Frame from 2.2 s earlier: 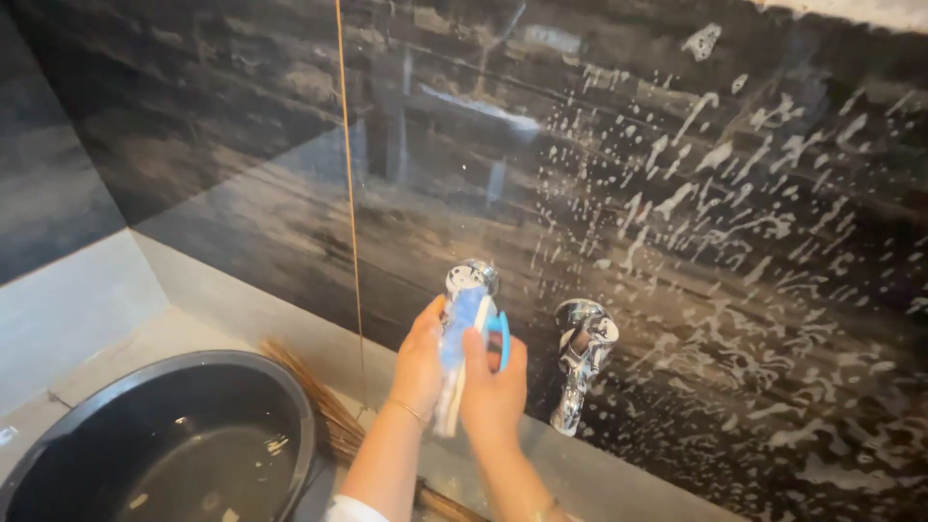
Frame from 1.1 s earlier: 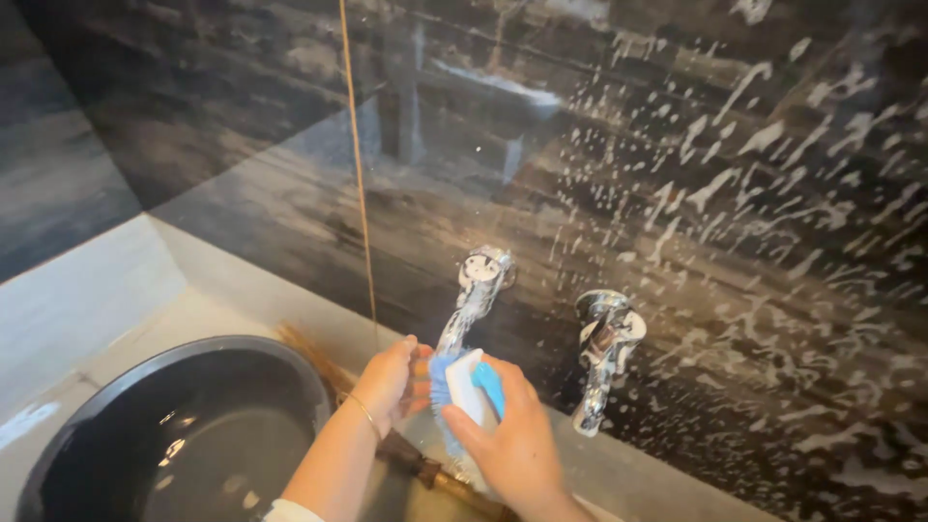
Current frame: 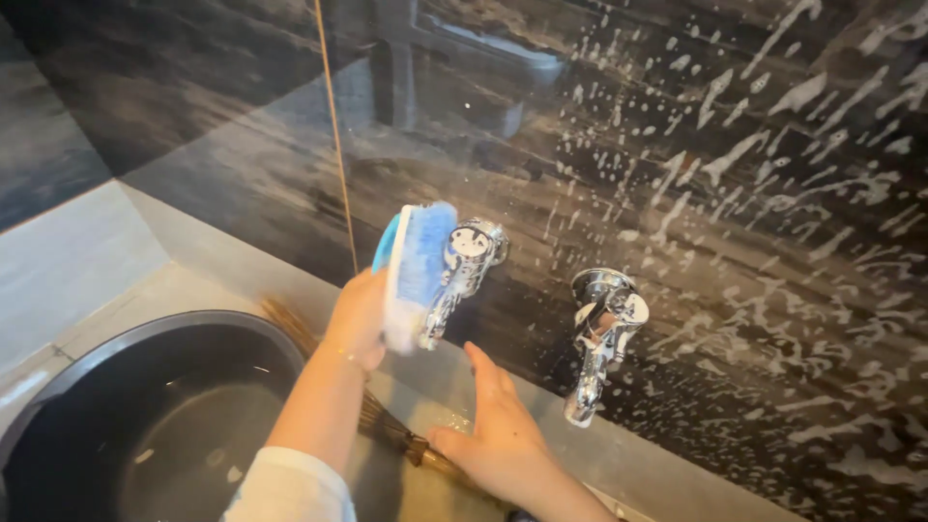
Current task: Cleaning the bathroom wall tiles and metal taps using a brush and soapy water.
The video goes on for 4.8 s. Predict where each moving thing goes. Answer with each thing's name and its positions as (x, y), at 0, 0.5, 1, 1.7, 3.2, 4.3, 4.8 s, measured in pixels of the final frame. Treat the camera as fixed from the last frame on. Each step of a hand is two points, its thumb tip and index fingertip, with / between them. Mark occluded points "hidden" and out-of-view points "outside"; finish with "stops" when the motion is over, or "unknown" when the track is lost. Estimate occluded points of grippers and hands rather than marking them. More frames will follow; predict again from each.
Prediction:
blue and white scrub brush: (412, 273) (423, 280) (412, 313) (418, 299) (438, 375) (442, 347) (438, 346)
left hand: (394, 265)/(408, 261) (419, 247)/(419, 263) (405, 273)/(399, 291) (410, 267)/(413, 286) (400, 311)/(429, 324) (402, 301)/(430, 307) (392, 309)/(425, 314)
right hand: (433, 435)/(475, 344) (471, 421)/(499, 345) (433, 419)/(455, 348) (446, 409)/(468, 342) (415, 420)/(447, 358) (420, 410)/(462, 340) (420, 408)/(457, 342)

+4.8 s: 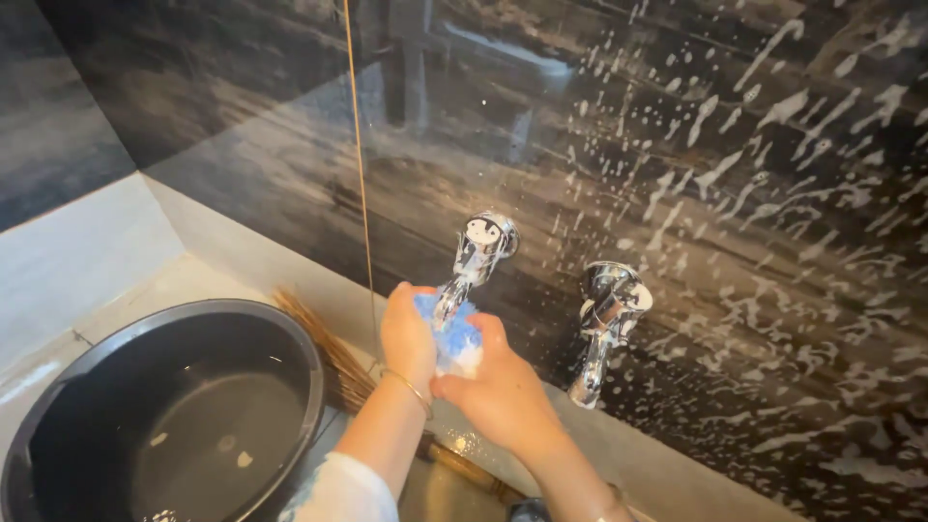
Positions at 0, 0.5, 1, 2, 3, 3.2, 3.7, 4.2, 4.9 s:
blue and white scrub brush: (451, 334) (440, 349) (454, 355) (484, 369) (472, 376) (472, 373) (464, 409) (463, 407) (473, 405)
left hand: (407, 299)/(438, 305) (394, 300)/(420, 310) (478, 289)/(473, 278) (471, 286)/(454, 298) (478, 280)/(459, 299) (439, 271)/(451, 314) (472, 322)/(469, 323) (484, 311)/(458, 321) (479, 295)/(449, 294)
right hand: (435, 387)/(470, 329) (420, 395)/(458, 330) (461, 392)/(485, 360) (463, 408)/(484, 350) (473, 422)/(493, 357) (473, 423)/(496, 356) (477, 467)/(493, 391) (476, 460)/(491, 388) (479, 454)/(495, 385)

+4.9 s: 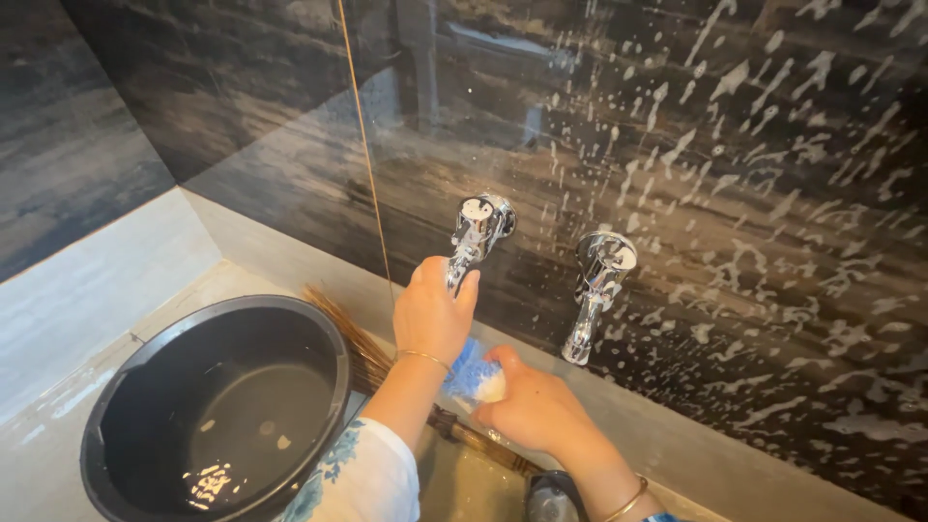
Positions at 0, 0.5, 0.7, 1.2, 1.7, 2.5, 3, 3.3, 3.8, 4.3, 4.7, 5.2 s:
blue and white scrub brush: (473, 374) (463, 373) (472, 372) (472, 370) (463, 369) (498, 305) (488, 308) (480, 309) (490, 303) (451, 359) (448, 387) (453, 379)
left hand: (473, 274)/(447, 274) (436, 268)/(438, 273) (419, 262)/(429, 264) (479, 252)/(461, 263) (457, 249)/(463, 275) (437, 282)/(445, 302) (422, 288)/(432, 296) (365, 269)/(419, 300) (329, 264)/(433, 287) (422, 302)/(450, 310) (421, 317)/(445, 326) (401, 309)/(472, 315)
right hand: (478, 416)/(494, 356) (473, 418)/(489, 356) (486, 417)/(500, 357) (485, 414)/(498, 354) (472, 412)/(487, 353) (486, 340)/(530, 305) (477, 340)/(519, 305) (467, 341)/(509, 305) (477, 334)/(523, 303) (444, 350)/(471, 319) (446, 361)/(451, 335) (441, 388)/(472, 331)

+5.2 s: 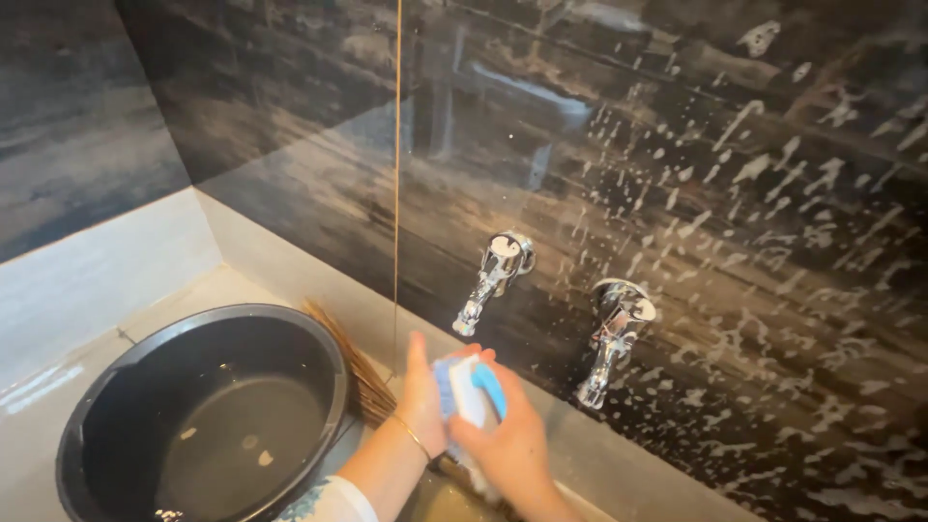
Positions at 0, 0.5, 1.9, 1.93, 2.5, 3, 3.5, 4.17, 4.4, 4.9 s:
blue and white scrub brush: (465, 410) (497, 376) outside outside outside outside outside outside outside outside
left hand: (416, 335)/(484, 348) (490, 296)/(499, 282) (508, 296)/(503, 278) (509, 297)/(504, 279) (510, 296)/(508, 277) (512, 291)/(506, 289) (510, 294)/(504, 292) (515, 291)/(505, 292) (510, 293)/(499, 297) (519, 274)/(494, 283)
right hand: (453, 419)/(488, 365) (485, 374)/(535, 339) unknown

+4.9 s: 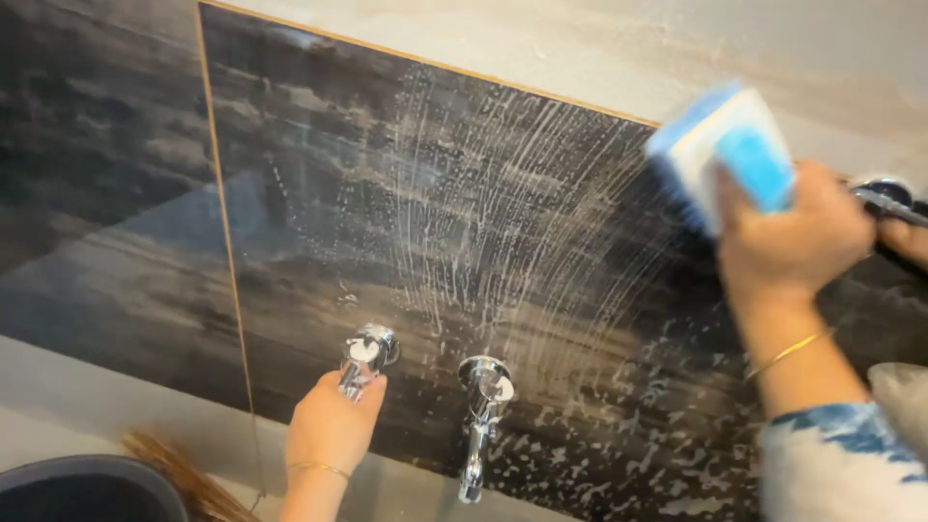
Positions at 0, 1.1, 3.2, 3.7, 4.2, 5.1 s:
blue and white scrub brush: (721, 160) (640, 405) outside outside (710, 157) (733, 438)
left hand: (382, 377)/(357, 389) (374, 404)/(323, 368) unknown
right hand: (700, 201)/(749, 226) (653, 392)/(661, 418) (769, 18)/(776, 22) outside (659, 183)/(668, 198) (703, 457)/(710, 462)

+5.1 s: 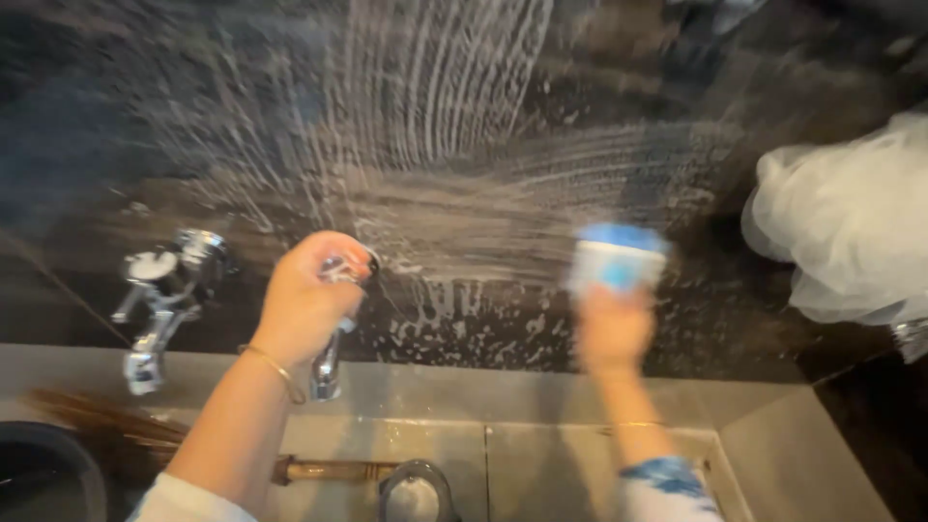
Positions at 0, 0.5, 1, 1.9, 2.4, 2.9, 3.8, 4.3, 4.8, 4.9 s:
blue and white scrub brush: (618, 267) (409, 317) (384, 312) (663, 275) (551, 261) (411, 285) (501, 291) (418, 299) (626, 298) (558, 265)
left hand: (358, 298)/(364, 267) (350, 301)/(345, 250) (344, 313)/(327, 245) (338, 317)/(309, 275) (336, 324)/(306, 286) (339, 330)/(307, 291) (333, 324)/(299, 290) (334, 329)/(299, 295) (331, 317)/(304, 282) (329, 319)/(303, 282)
right hand: (589, 291)/(597, 294) (414, 338)/(425, 338) (365, 331)/(369, 318) (644, 270)/(649, 286) (501, 306)/(518, 308) (397, 306)/(413, 305) (489, 334)/(500, 326) (417, 328)/(435, 313) (624, 282)/(620, 292) (540, 286)/(541, 290)

